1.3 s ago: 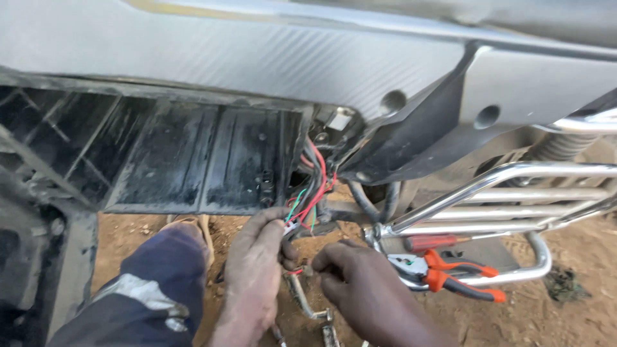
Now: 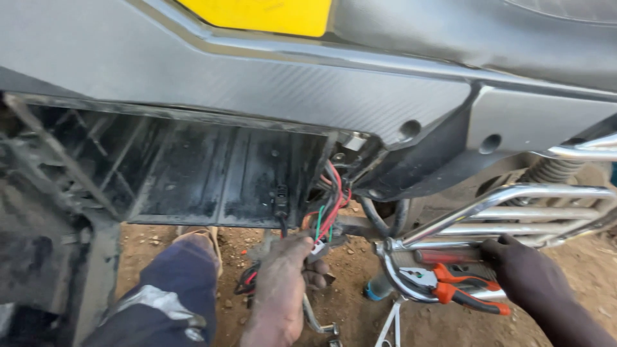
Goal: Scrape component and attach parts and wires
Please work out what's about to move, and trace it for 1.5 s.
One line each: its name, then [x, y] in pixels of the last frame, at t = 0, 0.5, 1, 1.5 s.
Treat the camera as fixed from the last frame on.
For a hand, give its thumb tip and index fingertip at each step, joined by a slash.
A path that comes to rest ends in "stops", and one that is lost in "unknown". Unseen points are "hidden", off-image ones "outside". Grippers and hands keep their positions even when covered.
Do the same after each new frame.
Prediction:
red-handled screwdriver: [455, 255] [486, 236] [504, 236] [447, 297]
wire bundle with white connector: [319, 243] [327, 242] [332, 242] [333, 246]
left hand: [308, 241]/[314, 235] [328, 250]/[328, 233] [329, 256]/[329, 228] [335, 261]/[336, 232]
right hand: [497, 262]/[480, 251] [553, 245]/[546, 236] [410, 234]/[388, 240] [369, 265]/[363, 259]

